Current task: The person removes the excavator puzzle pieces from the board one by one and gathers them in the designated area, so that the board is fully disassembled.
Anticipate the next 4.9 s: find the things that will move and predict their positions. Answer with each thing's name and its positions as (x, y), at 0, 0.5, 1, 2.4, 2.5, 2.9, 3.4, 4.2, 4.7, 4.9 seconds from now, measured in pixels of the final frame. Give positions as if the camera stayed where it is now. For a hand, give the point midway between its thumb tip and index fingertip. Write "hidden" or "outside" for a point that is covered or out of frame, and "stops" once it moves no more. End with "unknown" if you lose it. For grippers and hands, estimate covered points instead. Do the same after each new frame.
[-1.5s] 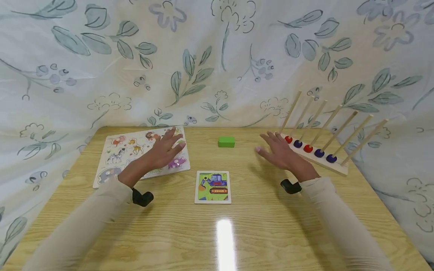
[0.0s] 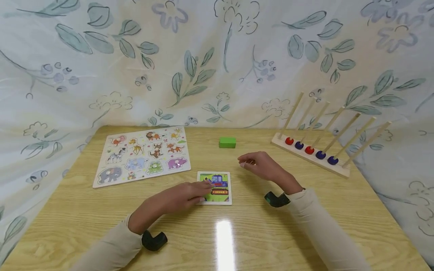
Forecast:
right hand: (241, 163) (230, 168) (219, 169) (204, 173) stops

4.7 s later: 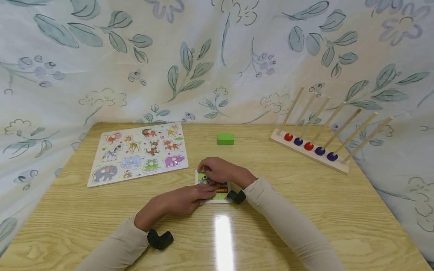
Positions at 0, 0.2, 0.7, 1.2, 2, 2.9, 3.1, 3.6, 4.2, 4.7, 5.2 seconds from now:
green corner puzzle piece with excavator arm: (203, 178) (203, 178) (203, 178) (203, 178) (203, 177) (203, 175) (205, 173) (215, 169) (225, 171) (235, 168) (240, 165)
right hand: (203, 172) (203, 171) (202, 171) (202, 172) (202, 171) (202, 171) (205, 167) (215, 163) (226, 166) (235, 163) (240, 161)

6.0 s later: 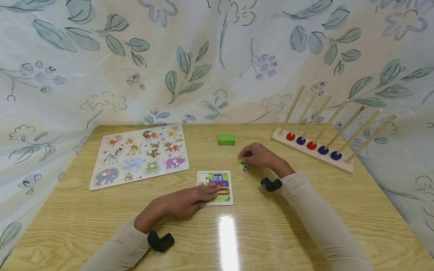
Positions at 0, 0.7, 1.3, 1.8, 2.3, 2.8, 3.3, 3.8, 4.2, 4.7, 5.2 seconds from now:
right hand: (242, 160) (230, 161) (220, 166) (214, 171) (211, 172) (210, 172) (210, 174) (209, 174) (211, 173) (212, 175) (216, 172)

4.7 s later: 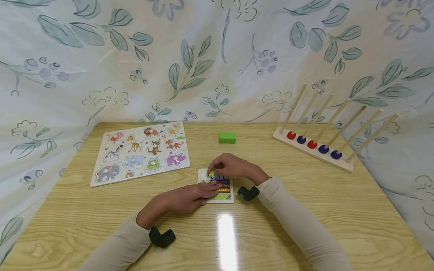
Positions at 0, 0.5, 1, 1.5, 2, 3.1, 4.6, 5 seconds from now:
puzzle piece with blue excavator cab: (215, 175) (218, 174) (221, 170) (231, 169) (240, 169) (254, 166) (257, 164) (257, 164)
right hand: (213, 173) (217, 170) (221, 166) (230, 165) (239, 164) (255, 161) (243, 158) (237, 164)

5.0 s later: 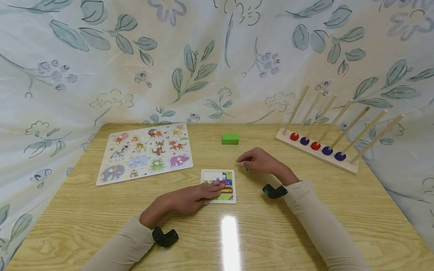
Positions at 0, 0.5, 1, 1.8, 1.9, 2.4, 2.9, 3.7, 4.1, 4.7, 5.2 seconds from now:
right hand: (240, 164) (233, 168) (224, 171) (223, 175) (223, 175) (224, 174) (222, 174) (224, 169) (225, 171) stops

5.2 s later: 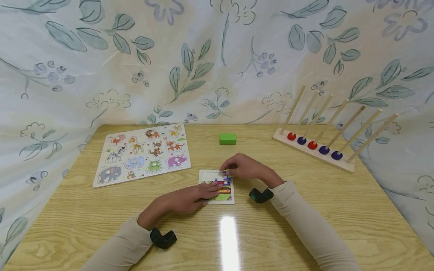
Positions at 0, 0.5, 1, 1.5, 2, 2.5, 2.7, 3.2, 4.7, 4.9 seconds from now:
green and blue corner puzzle piece: (227, 175) (235, 172) (246, 169) (253, 167) (260, 164) (266, 164) (268, 165) (269, 165) hidden hidden
right hand: (225, 172) (234, 168) (245, 163) (253, 164) (262, 159) (267, 160) (269, 160) (271, 161) (252, 163) (251, 164)

